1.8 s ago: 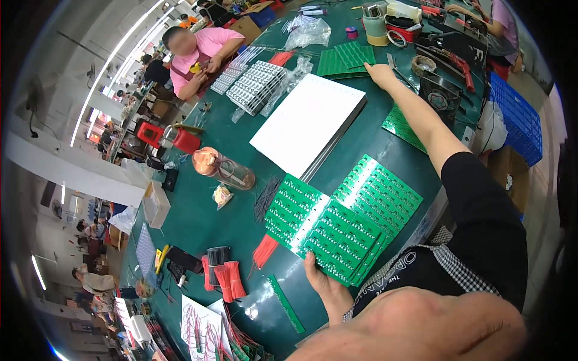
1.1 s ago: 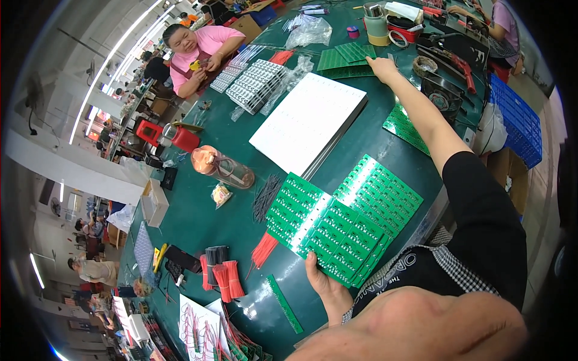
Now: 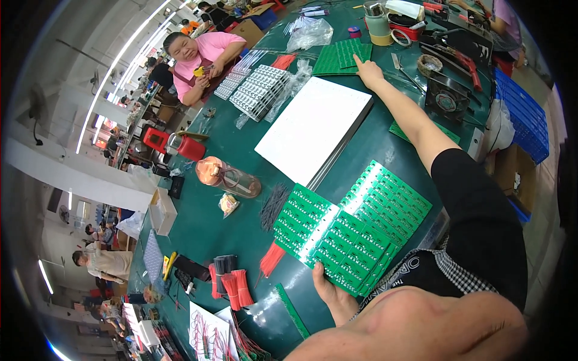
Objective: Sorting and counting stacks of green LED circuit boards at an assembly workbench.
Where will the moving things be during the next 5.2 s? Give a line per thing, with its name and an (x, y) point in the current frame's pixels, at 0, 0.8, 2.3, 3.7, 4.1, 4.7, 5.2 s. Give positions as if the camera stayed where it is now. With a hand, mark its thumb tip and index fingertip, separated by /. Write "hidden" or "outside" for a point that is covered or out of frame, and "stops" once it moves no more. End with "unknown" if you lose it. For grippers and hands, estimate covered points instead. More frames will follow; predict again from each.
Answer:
stack of green circuit boards: (332, 239) (337, 232) (352, 224) (322, 242) (319, 243) (308, 248) (309, 247)
left hand: (318, 263)/(322, 245) (324, 253)/(325, 236) (336, 246)/(337, 226) (305, 258)/(307, 240) (302, 260)/(305, 241) (290, 267)/(293, 245) (292, 266)/(295, 246)
right hand: (358, 73)/(356, 57) (339, 124)/(332, 129) (385, 215)/(373, 194) (428, 157)/(423, 144) (429, 156)/(425, 144) stops

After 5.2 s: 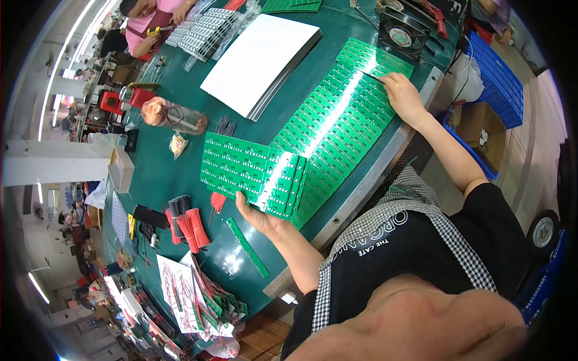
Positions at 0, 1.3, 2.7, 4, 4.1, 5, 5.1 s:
stack of green circuit boards: (253, 174) (255, 174) (294, 153) (290, 146) (290, 146) (300, 145) (302, 146)
left hand: (237, 194)/(240, 174) (238, 193)/(242, 171) (288, 165)/(280, 148) (292, 161)/(281, 145) (293, 161)/(281, 146) (299, 164)/(290, 147) (296, 163)/(291, 147)
right hand: (385, 88)/(382, 78) (387, 85)/(392, 64) (318, 147)/(310, 113) (332, 131)/(323, 109) (333, 132)/(324, 110) (340, 125)/(334, 113) (345, 115)/(336, 106)

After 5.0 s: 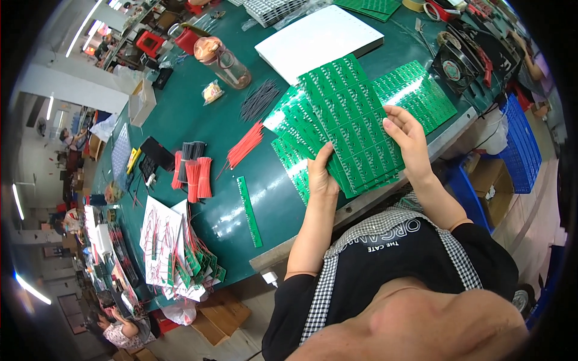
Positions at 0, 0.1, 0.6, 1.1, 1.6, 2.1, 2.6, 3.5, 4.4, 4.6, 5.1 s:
stack of green circuit boards: (340, 126) (341, 129) (335, 133) (336, 131) (334, 133) (340, 126) (356, 138) (363, 150) (361, 148) (367, 154) (392, 188)
left hand: (332, 144)/(327, 127) (330, 141)/(328, 127) (333, 141)/(318, 124) (333, 142)/(318, 125) (327, 141)/(312, 125) (325, 139)/(313, 124) (331, 147)/(343, 137) (336, 150)/(344, 135) (343, 146)/(343, 134) (342, 153)/(353, 142) (365, 181)/(378, 169)
right hand: (384, 120)/(380, 108) (390, 114)/(382, 104) (379, 131)/(378, 106) (382, 127)/(379, 103) (389, 125)/(383, 106) (378, 127)/(370, 120) (370, 141)/(363, 115) (375, 150)/(359, 142) (375, 169)/(377, 116) (381, 140)/(382, 94) (422, 141)/(380, 119)

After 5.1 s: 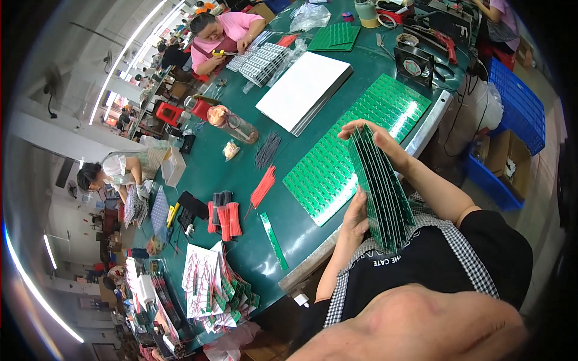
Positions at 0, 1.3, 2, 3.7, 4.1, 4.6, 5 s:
stack of green circuit boards: (379, 187) (378, 205) (375, 199) (382, 110) (365, 33) (372, 59) (375, 54)
left hand: (360, 191)/(371, 178) (384, 199)/(394, 175) (371, 198)/(382, 172) (306, 193)/(287, 183) (282, 213)/(276, 207) (292, 212)/(290, 207) (295, 210)/(294, 204)
right hand: (374, 135)/(346, 134) (353, 154)/(339, 152) (348, 141)/(337, 137) (386, 105)/(377, 105) (357, 36)/(364, 29) (363, 49)/(372, 41) (369, 42)/(370, 42)

